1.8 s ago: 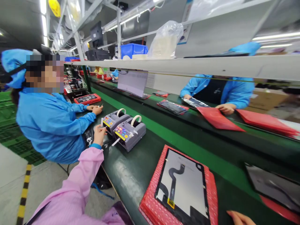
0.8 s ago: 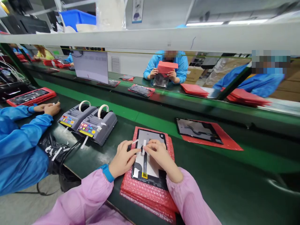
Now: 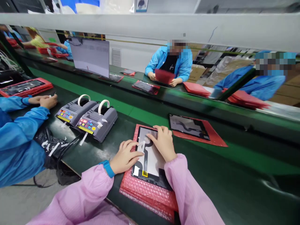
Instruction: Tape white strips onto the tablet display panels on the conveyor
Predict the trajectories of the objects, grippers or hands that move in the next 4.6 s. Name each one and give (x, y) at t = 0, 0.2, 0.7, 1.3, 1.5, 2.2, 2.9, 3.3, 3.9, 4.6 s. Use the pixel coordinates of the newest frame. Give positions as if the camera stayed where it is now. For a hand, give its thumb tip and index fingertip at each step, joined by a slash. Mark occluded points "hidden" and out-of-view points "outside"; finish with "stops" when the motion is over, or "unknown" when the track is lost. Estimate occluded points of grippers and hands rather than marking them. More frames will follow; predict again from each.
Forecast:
stack of display panels in red bubble wrap: (150, 164) (150, 164) (150, 164) (154, 159) (156, 157) (201, 149) (198, 122) (184, 122) stops
tablet display panel: (189, 127) (189, 127) (189, 127) (189, 127) (189, 127) (189, 127) (189, 127) (147, 108) (149, 133) (141, 161)
red bubble wrap sleeve: (199, 133) (199, 133) (199, 133) (199, 133) (199, 133) (199, 133) (199, 133) (149, 109) (148, 146) (140, 166)
white tape strip: (140, 144) (142, 146) (151, 141) (152, 141) (152, 141) (152, 141) hidden hidden hidden hidden
left hand: (137, 157)/(142, 155) (134, 153)/(139, 153) (145, 146)/(151, 140) (141, 146)/(144, 137) (141, 149)/(143, 139) (144, 139)/(143, 130) (149, 140)/(151, 133) (153, 142)/(154, 138) (150, 144)/(148, 133) (122, 141)/(125, 138)
right hand: (148, 134)/(152, 128) (144, 141)/(143, 142) (153, 139)/(154, 143) (169, 152)/(170, 157) (169, 163)/(169, 167) (213, 155)/(214, 158) (208, 122)/(215, 116) (170, 122)/(166, 121) (169, 146)/(170, 146) (154, 161)/(154, 161)

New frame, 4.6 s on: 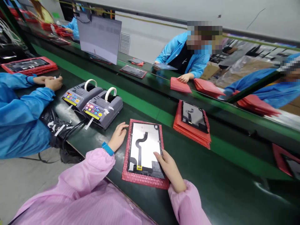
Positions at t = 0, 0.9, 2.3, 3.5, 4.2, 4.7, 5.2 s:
tablet display panel: (293, 167) (293, 167) (293, 167) (293, 167) (293, 167) (293, 167) (245, 134)
red bubble wrap sleeve: (286, 162) (286, 162) (286, 162) (286, 162) (286, 162) (286, 162) (240, 136)
white tape strip: (89, 124) (51, 105) (136, 147) (136, 147) hidden hidden hidden
white tape strip: hidden hidden (129, 139) (151, 134) (145, 137) (156, 135) (156, 135)
left hand: (126, 130)/(128, 127) (68, 106)/(61, 107) (128, 153)/(136, 150) (135, 145)/(142, 142) (140, 148)/(147, 142) (142, 145)/(150, 142) (148, 143)/(157, 141)

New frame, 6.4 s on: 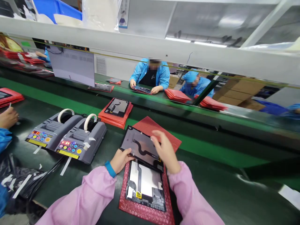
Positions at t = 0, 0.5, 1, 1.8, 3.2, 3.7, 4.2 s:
tablet display panel: (143, 149) (137, 150) (132, 154) (150, 173) (149, 171) stops
red bubble wrap sleeve: (158, 134) (166, 141) (147, 182) stops
white tape strip: hidden hidden hidden (66, 166) (32, 156) (65, 158) (164, 162)
left hand: (132, 148)/(135, 147) (121, 139)/(124, 140) (119, 139)/(123, 141) (139, 148)/(138, 146) (37, 156)/(36, 157) (71, 157)/(69, 152) (137, 164)/(142, 153)
right hand: (153, 138)/(153, 132) (181, 140)/(184, 135) (165, 210)/(164, 200) outside/(166, 216) unknown

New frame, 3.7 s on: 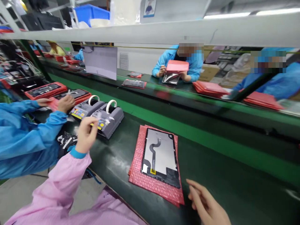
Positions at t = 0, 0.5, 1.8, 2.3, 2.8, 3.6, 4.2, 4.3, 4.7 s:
white tape strip: (94, 123) (170, 138) (149, 140) stops
white tape strip: hidden (149, 133) (147, 133) (153, 140) (159, 140) (160, 143) (155, 141) stops
left hand: (97, 124)/(97, 121) (147, 142)/(153, 134) (153, 154)/(152, 136) (148, 147)/(151, 135) (155, 151)/(160, 146) (154, 150)/(160, 145) (153, 150)/(160, 145) (153, 150)/(160, 145) (153, 148)/(158, 141)

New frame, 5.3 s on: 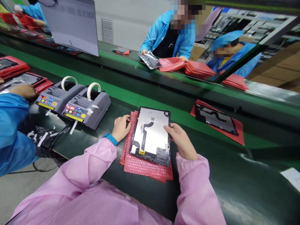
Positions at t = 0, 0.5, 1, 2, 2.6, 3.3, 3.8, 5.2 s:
tablet display panel: (151, 135) (147, 140) (148, 141) (148, 141) (148, 141) (148, 141) (148, 141) hidden
tablet display panel: (216, 119) (216, 119) (216, 119) (216, 119) (216, 119) (216, 119) (216, 119) (137, 124)
red bubble wrap sleeve: (218, 122) (218, 122) (218, 122) (218, 122) (218, 122) (218, 122) (218, 122) (124, 135)
left hand: (130, 122)/(131, 117) (128, 123)/(131, 118) (128, 124)/(132, 119) (129, 124)/(132, 120) (129, 125)/(133, 120) (130, 124)/(133, 119) (130, 125)/(133, 119) (136, 130)/(139, 126)
right hand: (164, 126)/(165, 128) (157, 129)/(162, 136) (166, 128)/(168, 135) (166, 128)/(168, 135) (166, 128)/(167, 135) (167, 126)/(168, 131) (168, 124)/(168, 124) unknown

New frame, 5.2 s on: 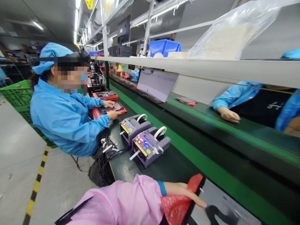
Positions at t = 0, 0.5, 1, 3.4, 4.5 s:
tablet display panel: (223, 209) outside outside outside outside
red bubble wrap sleeve: (185, 203) outside outside outside outside
white tape strip: (135, 155) (135, 155) hidden (113, 125) outside
left hand: (205, 210)/(209, 207) (211, 205)/(216, 216) (198, 199)/(186, 190) (124, 131)/(118, 128) (200, 200)/(206, 197)

